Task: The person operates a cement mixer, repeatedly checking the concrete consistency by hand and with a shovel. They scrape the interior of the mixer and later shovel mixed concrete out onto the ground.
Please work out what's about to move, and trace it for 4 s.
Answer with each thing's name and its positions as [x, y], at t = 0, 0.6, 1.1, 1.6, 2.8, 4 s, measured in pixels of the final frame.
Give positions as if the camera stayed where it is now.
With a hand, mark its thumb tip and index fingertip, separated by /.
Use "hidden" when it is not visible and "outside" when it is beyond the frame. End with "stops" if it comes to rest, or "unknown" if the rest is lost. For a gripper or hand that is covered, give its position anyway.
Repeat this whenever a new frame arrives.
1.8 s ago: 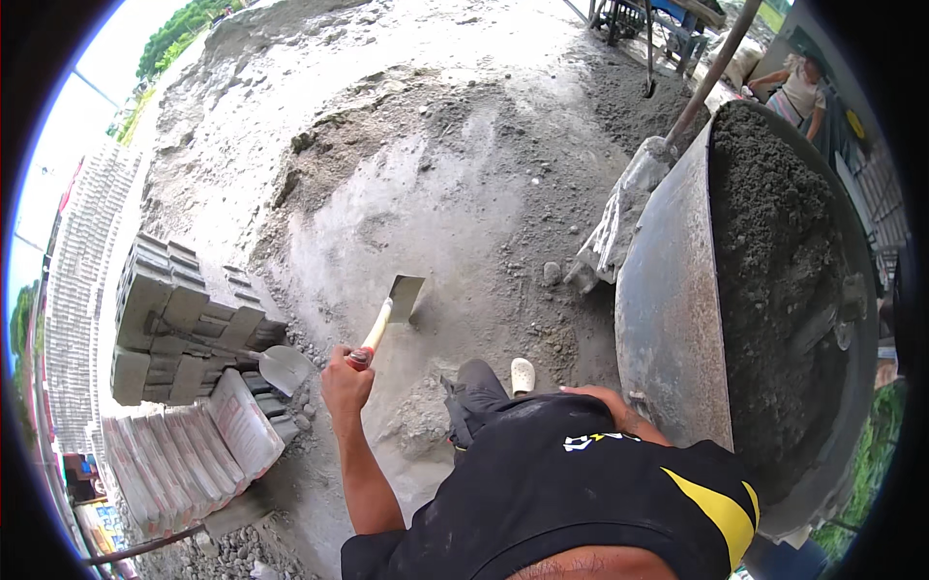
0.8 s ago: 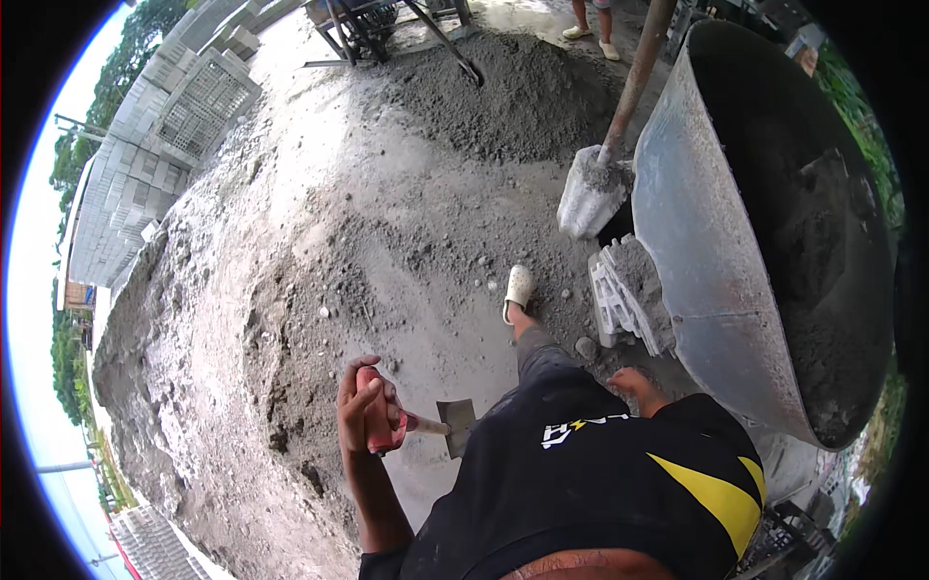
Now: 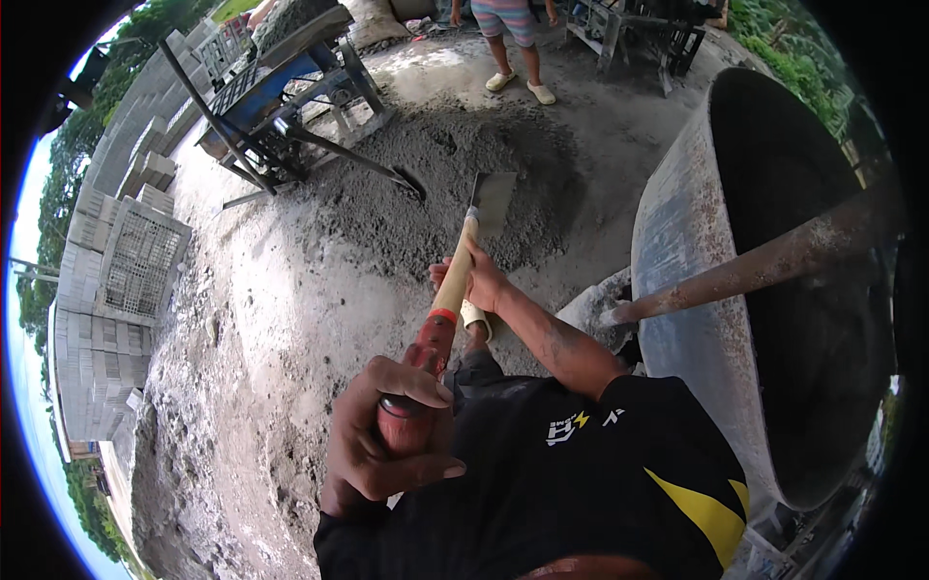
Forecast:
shovel with wooden shaft and red handle: [456, 280] [506, 78] [548, 37] [554, 18] outside [666, 93]
left hand: [458, 461]/[426, 395] [498, 108]/[505, 90] [534, 25]/[529, 16] outside [621, 1]/[620, 1] [702, 67]/[701, 65]
right hand: [470, 241]/[446, 262] [542, 147]/[542, 158] [597, 141]/[596, 150] [620, 100]/[618, 109] [574, 34]/[572, 38] [659, 114]/[659, 112]

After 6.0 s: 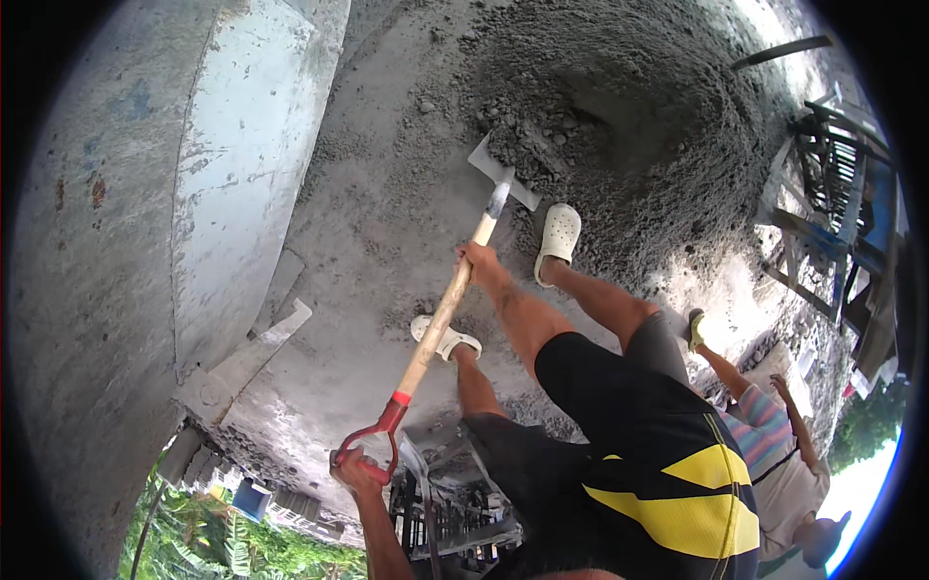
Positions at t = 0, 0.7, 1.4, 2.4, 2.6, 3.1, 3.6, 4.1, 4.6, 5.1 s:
shovel with wooden shaft and red handle: [451, 297] [548, 253] [477, 350] [519, 381] [568, 407] [708, 303] [514, 395] [551, 357] [592, 393] [735, 314]
left hand: [357, 449]/[350, 451] [391, 529]/[378, 536] [367, 527]/[366, 532] [411, 520]/[400, 525] [454, 537]/[443, 535] [571, 416]/[571, 413] [382, 523]/[369, 517] [456, 476]/[446, 474] [485, 499]/[480, 495] [609, 399]/[607, 400]
right hand: [454, 250]/[457, 254] [540, 162]/[548, 170] [479, 263]/[487, 274] [525, 322]/[527, 327] [581, 345]/[584, 349] [733, 257]/[742, 266] [526, 339]/[527, 345] [560, 304]/[558, 306] [612, 343]/[611, 344] [755, 272]/[748, 273]

